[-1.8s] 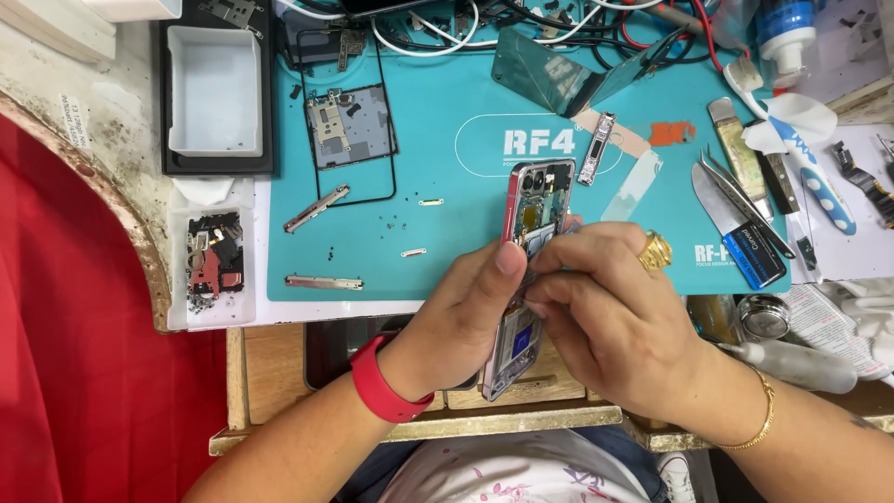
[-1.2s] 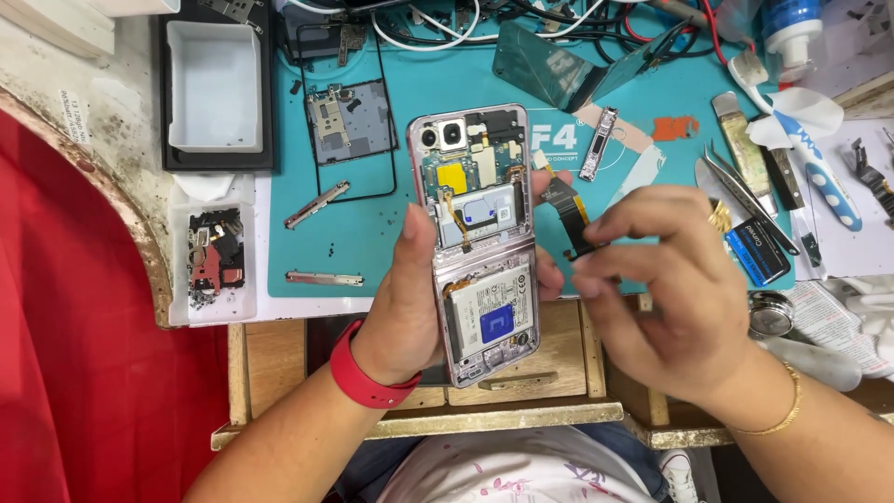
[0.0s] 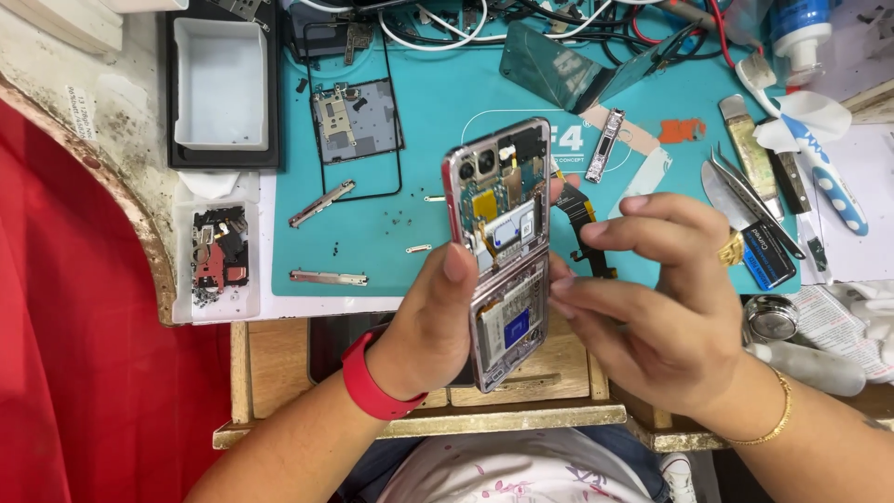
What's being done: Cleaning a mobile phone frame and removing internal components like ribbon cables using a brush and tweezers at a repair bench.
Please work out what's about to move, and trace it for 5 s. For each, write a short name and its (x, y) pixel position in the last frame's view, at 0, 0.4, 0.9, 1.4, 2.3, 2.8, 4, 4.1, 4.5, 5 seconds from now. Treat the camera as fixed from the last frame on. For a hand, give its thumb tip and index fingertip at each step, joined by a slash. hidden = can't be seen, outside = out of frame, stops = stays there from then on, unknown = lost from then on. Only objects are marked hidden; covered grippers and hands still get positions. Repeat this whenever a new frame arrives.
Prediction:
pink disassembled flip phone: (506, 263) (512, 272) (518, 271) (539, 267) (472, 242) (501, 273) (555, 344) (565, 351) (577, 362) (575, 356)
black ribbon cable with yellow strip: (584, 224) (581, 220) (586, 223) (581, 217) (611, 227) (532, 311) hidden hidden hidden hidden
left hand: (451, 254)/(519, 225) (470, 260)/(497, 297) (473, 266)/(569, 200) (514, 300)/(579, 207) (419, 253)/(521, 168) (455, 343)/(527, 196) (518, 429)/(569, 243) (517, 440)/(575, 249) (540, 446)/(593, 259) (529, 440)/(584, 256)
right hand: (561, 287)/(563, 284) (562, 291)/(529, 290) (567, 298)/(566, 289) (556, 302)/(560, 292) (611, 252)/(605, 257) (550, 326)/(541, 333) (553, 335)/(543, 355) (552, 336)/(549, 365) (552, 347)/(567, 373) (553, 347)/(569, 373)

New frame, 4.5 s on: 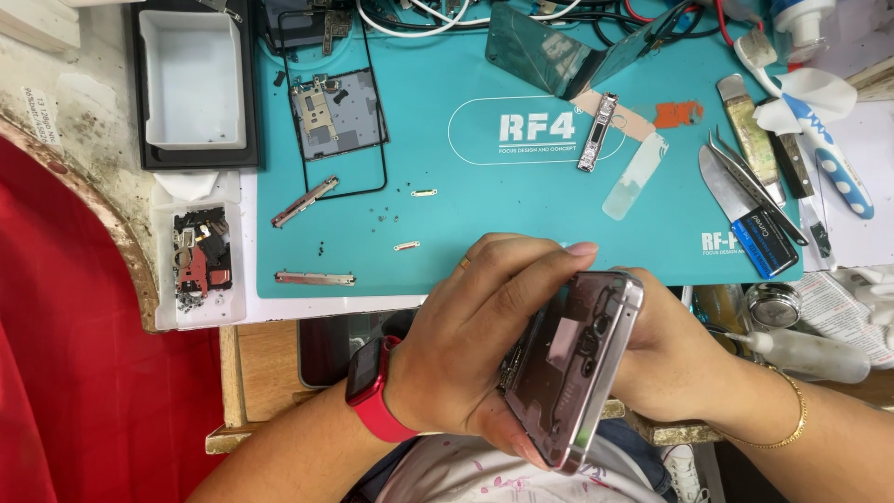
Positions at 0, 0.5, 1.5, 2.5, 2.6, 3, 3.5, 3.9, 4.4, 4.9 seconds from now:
pink disassembled flip phone: (563, 366) (560, 361) (554, 351) (558, 354) (560, 357) (564, 363) (591, 393) (595, 400) (575, 392) (538, 346)
left hand: (522, 459)/(580, 255) (509, 454)/(571, 252) (504, 449)/(568, 248) (512, 445)/(570, 247) (514, 450)/(573, 248) (520, 459)/(576, 254) (544, 477)/(593, 289) (554, 485)/(594, 291) (549, 469)/(578, 270) (551, 460)/(550, 236)
right hand: (542, 345)/(558, 371) (543, 345)/(561, 372) (538, 332)/(539, 378) (548, 328)/(553, 370) (550, 329)/(558, 367) (554, 342)/(576, 356) (560, 380)/(551, 352) (567, 377)/(547, 348) (555, 350)/(540, 325) (557, 307)/(560, 298)

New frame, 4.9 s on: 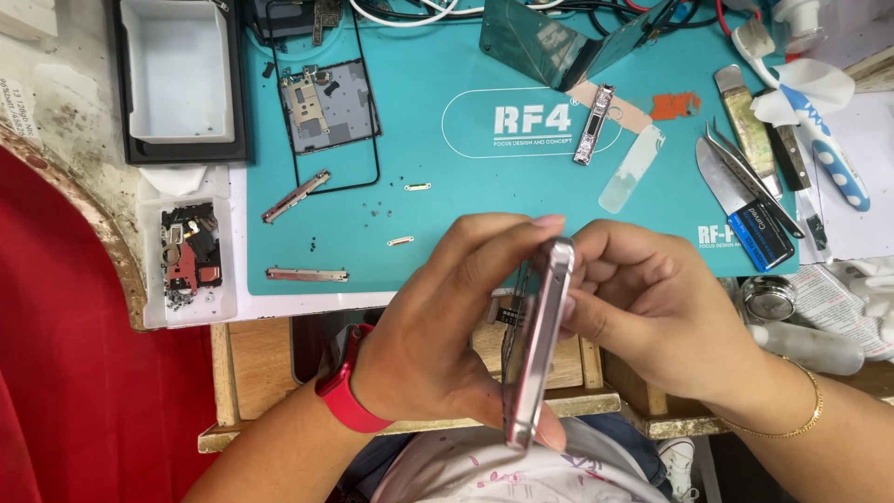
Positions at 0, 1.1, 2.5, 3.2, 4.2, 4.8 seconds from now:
pink disassembled flip phone: (534, 342) (545, 345) (504, 281) (476, 259) (488, 291) (485, 286)
black ribbon cable with yellow strip: (511, 314) (513, 321) (538, 279) (527, 278) (539, 278) (536, 273)
left hand: (547, 458)/(546, 230) (553, 460)/(559, 240) (531, 386)/(531, 211) (532, 370)/(532, 215) (547, 406)/(516, 226) (542, 403)/(500, 219)
right hand: (553, 303)/(556, 293) (552, 303)/(562, 287) (549, 284)/(555, 256) (536, 281)/(546, 255) (540, 285)/(557, 265) (544, 284)/(559, 264)

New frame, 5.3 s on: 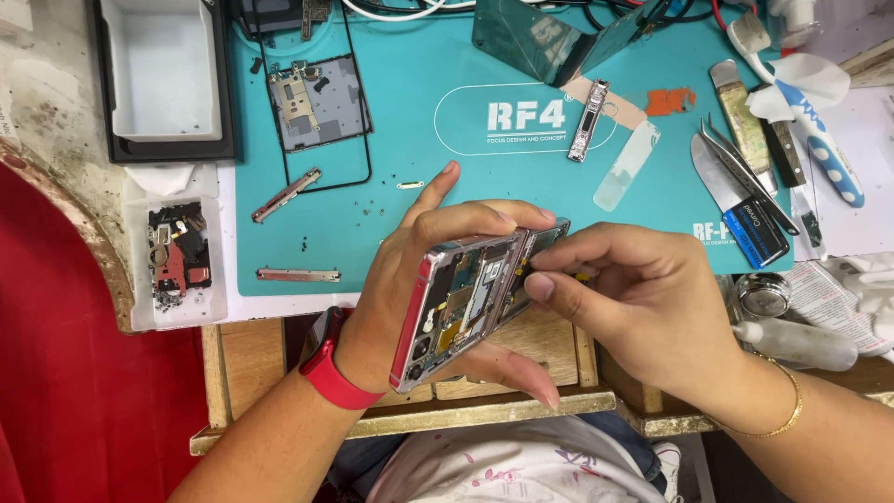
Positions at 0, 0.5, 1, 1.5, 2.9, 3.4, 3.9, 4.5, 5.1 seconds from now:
pink disassembled flip phone: (475, 298) (466, 273) (484, 204) (514, 174) (521, 184) (555, 207) (575, 219) (521, 199) (521, 198)
black ribbon cable with yellow strip: (525, 275) (504, 266) (483, 268) (557, 255) (561, 265) (550, 257) (568, 255) (534, 240) (541, 242)
left hand: (547, 411)/(503, 231) (503, 405)/(447, 204) (448, 311)/(453, 132) (476, 234)/(476, 152) (491, 253)/(473, 203) (500, 276)/(480, 225) (515, 288)/(507, 244) (494, 262)/(481, 206) (497, 254)/(490, 208)
right hand: (534, 288)/(536, 272) (517, 333)/(510, 266) (571, 275)/(558, 233) (591, 226)/(550, 211) (598, 278)/(554, 265) (564, 265)/(568, 270) (570, 264)/(606, 257) (543, 265)/(544, 245) (557, 293)/(550, 251)

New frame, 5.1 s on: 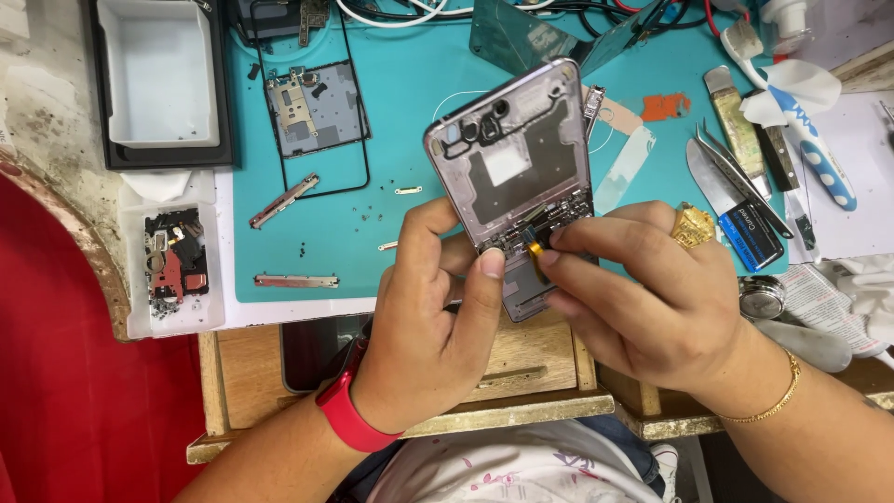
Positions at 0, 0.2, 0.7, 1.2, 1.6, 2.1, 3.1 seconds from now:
pink disassembled flip phone: (520, 203) (527, 207) (530, 203) (511, 196) (509, 196) (509, 199) (541, 233)
black ribbon cable with yellow strip: (539, 246) (540, 255) (548, 263) (535, 233) (536, 231) (533, 228) (548, 264)
left hand: (496, 259)/(488, 212) (502, 262)/(494, 214) (503, 262)/(497, 211) (492, 251)/(484, 206) (490, 248)/(481, 204) (489, 248)/(482, 202) (517, 285)/(520, 211)
right hand: (556, 297)/(548, 255) (564, 264)/(542, 230) (533, 283)/(546, 235) (529, 262)/(533, 234) (539, 265)/(535, 239) (597, 213)/(562, 201) (542, 298)/(554, 267)

